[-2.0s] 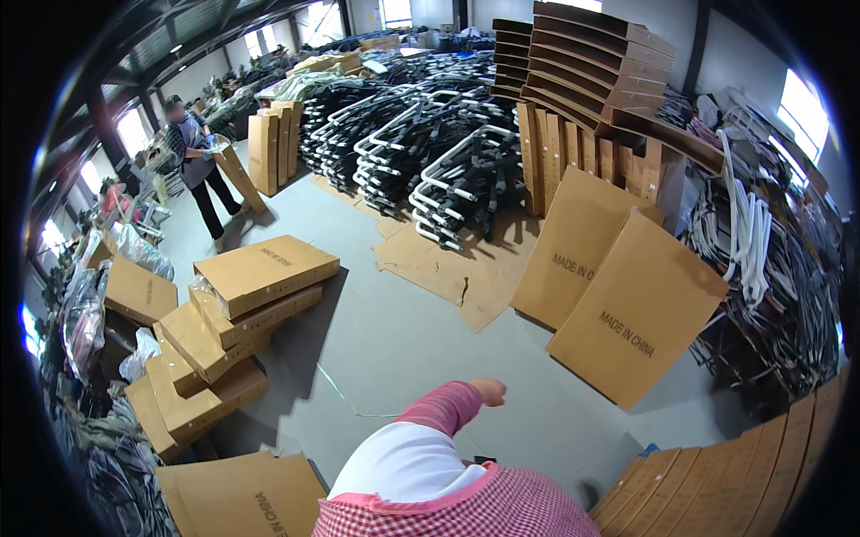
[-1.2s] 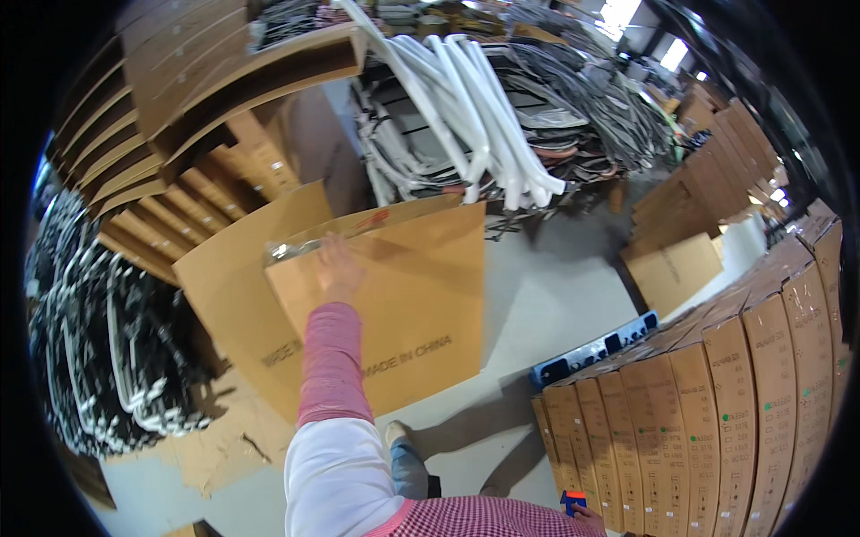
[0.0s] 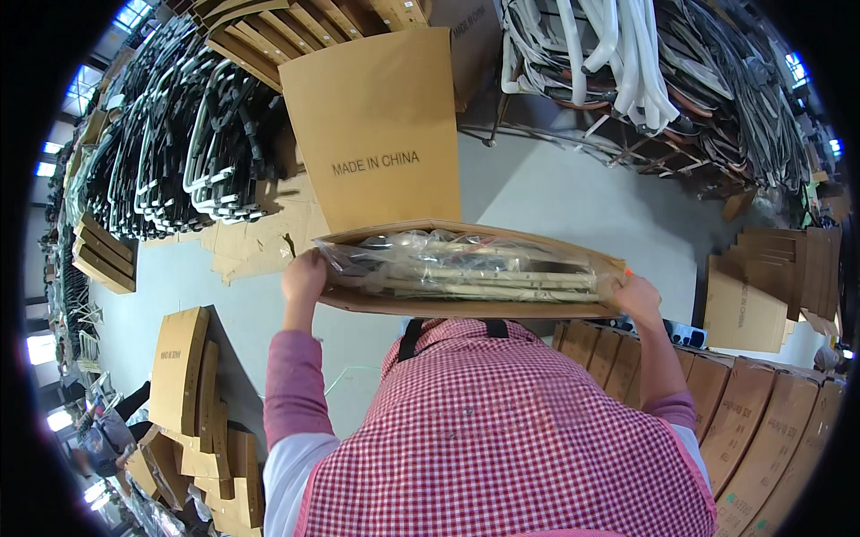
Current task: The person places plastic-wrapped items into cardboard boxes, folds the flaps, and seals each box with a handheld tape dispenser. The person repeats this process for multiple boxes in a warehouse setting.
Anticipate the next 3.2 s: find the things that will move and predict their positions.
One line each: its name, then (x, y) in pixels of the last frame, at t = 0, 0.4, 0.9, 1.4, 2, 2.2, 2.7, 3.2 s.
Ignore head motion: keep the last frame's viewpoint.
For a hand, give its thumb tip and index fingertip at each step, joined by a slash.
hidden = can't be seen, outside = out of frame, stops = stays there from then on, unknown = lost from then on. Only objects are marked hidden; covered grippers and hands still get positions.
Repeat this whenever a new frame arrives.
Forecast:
cardboard box with plastic-wrapped contents: (468, 273) (452, 266) (467, 267) (472, 246) (486, 239) (477, 246) (462, 234) (429, 226)
blue and orange tape dispenser: (628, 278) (616, 281) (615, 284) (613, 277) (611, 306) (607, 311) (500, 180) (443, 188)
left hand: (322, 257)/(315, 266) (327, 250)/(322, 251) (388, 261)/(371, 249) (349, 288)/(346, 277) (354, 240)/(316, 241) (362, 232)/(321, 235) (432, 276)/(423, 250) (448, 275)/(452, 250)
right hand: (613, 281)/(625, 291) (574, 286)/(577, 290) (567, 287)/(580, 290) (606, 292)/(586, 272) (595, 277)/(593, 283) (608, 291)/(601, 290) (496, 186)/(496, 190) (429, 214)/(433, 207)

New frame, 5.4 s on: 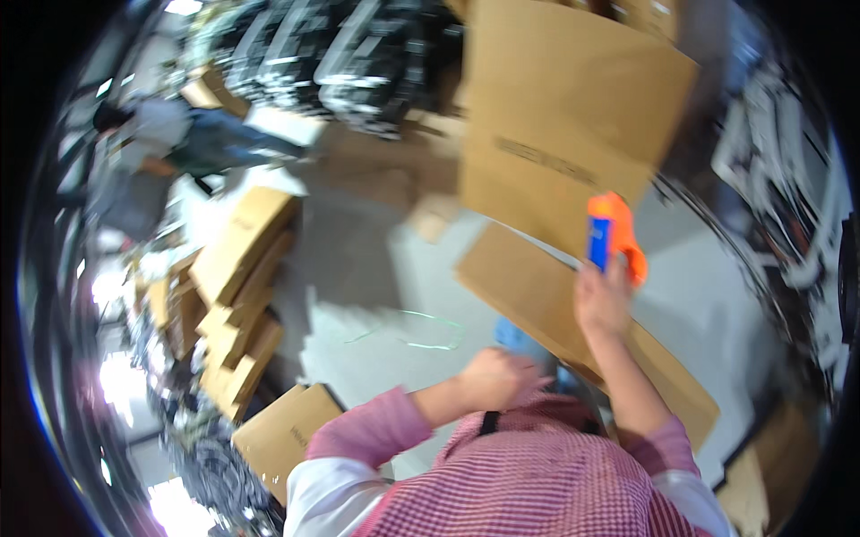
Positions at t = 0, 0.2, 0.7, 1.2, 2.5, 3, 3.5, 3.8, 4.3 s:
cardboard box with plastic-wrapped contents: (571, 329) (576, 333) (606, 333) (623, 339) (635, 324) (633, 328) (609, 318) (613, 312) (617, 329)
blue and orange tape dispenser: (611, 238) (610, 235) (729, 334) (708, 438) (641, 432) (650, 407) (612, 456) (596, 367) (612, 388)
left hand: (538, 361)/(548, 341) (565, 281)/(556, 268) (570, 272)/(566, 247) (606, 382)/(667, 353) (608, 346)/(665, 323) (608, 352)/(669, 329) (565, 329)/(620, 288) (566, 325)/(617, 284) (546, 324)/(604, 283)
right hand: (580, 273)/(583, 263) (581, 278)/(579, 261) (698, 357)/(704, 341) (680, 433)/(705, 447) (645, 435)/(628, 424) (648, 376)/(637, 384) (617, 438)/(604, 443) (603, 376)/(594, 364) (608, 355)/(596, 362)

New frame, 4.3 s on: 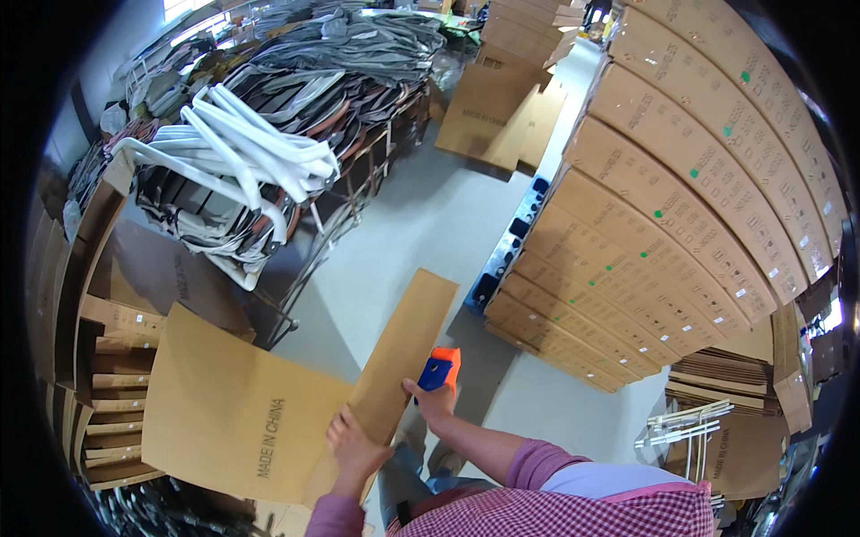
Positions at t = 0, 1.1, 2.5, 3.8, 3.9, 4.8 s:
cardboard box with plastic-wrapped contents: (387, 383) (364, 388) (388, 377) (388, 377) (388, 377) (415, 389)
blue and orange tape dispenser: (438, 371) (433, 375) (399, 370) (471, 421) (474, 421) (479, 427)
left hand: (386, 451)/(339, 412) (373, 462)/(357, 444) (363, 348)/(371, 349) (355, 361)/(359, 366) (358, 363)/(362, 368) (389, 365)/(387, 360)
right hand: (407, 387)/(419, 392) (425, 372)/(425, 384) (399, 392)/(405, 382) (476, 430)/(485, 427) stops

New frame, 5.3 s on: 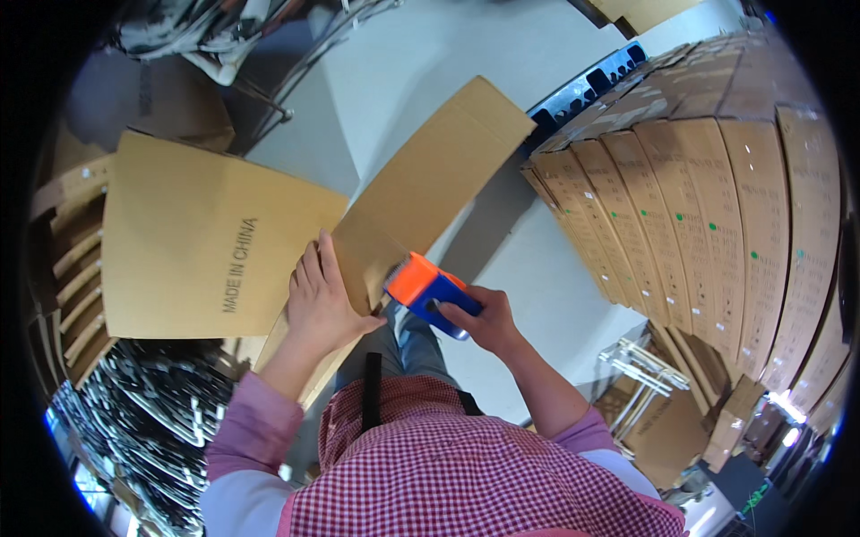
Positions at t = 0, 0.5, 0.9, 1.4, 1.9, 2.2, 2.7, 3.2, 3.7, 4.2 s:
cardboard box with plastic-wrapped contents: (390, 228) (363, 212) (391, 261) (375, 258) (370, 260) (366, 248) (408, 242) stops
blue and orange tape dispenser: (433, 293) (481, 329) (465, 297) hidden hidden hidden (530, 83) (486, 152) (551, 220) (525, 227)
left hand: (373, 306)/(320, 225) (352, 288)/(297, 228) (408, 296)/(353, 248) (426, 245)/(373, 214) (444, 214)/(415, 182) (440, 211)/(409, 177) (416, 150)/(414, 166) (416, 108)/(440, 121) (394, 93)/(396, 100) (390, 114)/(390, 119)
right hand: (442, 310)/(451, 300) (477, 331)/(485, 329) (429, 258)/(438, 260) (348, 210)/(350, 204) (365, 168)/(362, 171) (398, 129)/(392, 136) (507, 88)/(493, 99) (503, 157)/(504, 166) (560, 231)/(562, 237) (539, 244)/(541, 244)

